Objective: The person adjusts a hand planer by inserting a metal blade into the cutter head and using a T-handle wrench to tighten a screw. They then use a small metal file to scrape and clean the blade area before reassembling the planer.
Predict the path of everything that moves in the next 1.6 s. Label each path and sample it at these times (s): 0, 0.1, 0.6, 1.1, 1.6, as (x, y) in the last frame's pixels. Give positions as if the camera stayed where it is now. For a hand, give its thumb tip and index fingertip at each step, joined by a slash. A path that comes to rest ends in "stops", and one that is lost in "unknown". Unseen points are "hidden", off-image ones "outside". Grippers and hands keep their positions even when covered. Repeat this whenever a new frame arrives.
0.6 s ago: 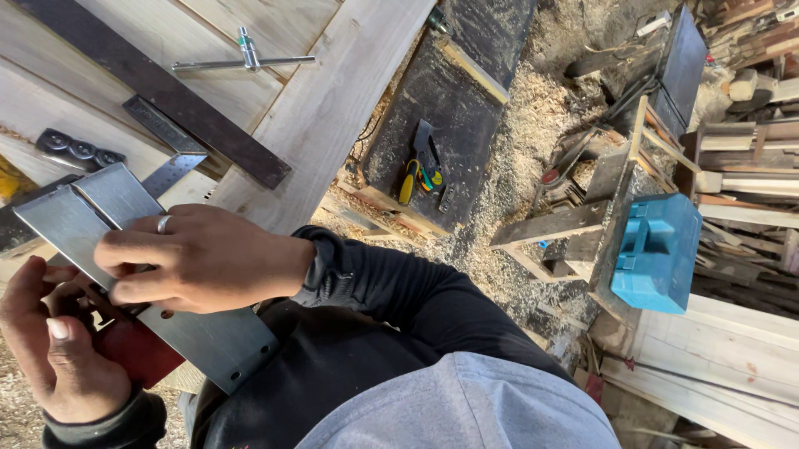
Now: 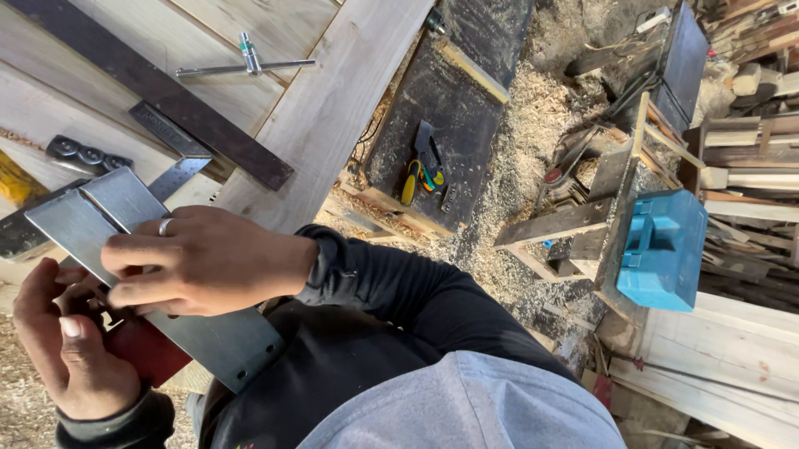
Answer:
left hand: (75, 327)/(49, 274) (73, 326)/(50, 274) (83, 309)/(52, 263) (88, 308)/(56, 267) (67, 320)/(52, 263)
right hand: (144, 313)/(134, 297) (147, 299)/(138, 293) (147, 289)/(131, 280) (154, 300)/(129, 299) (151, 298)/(123, 295)

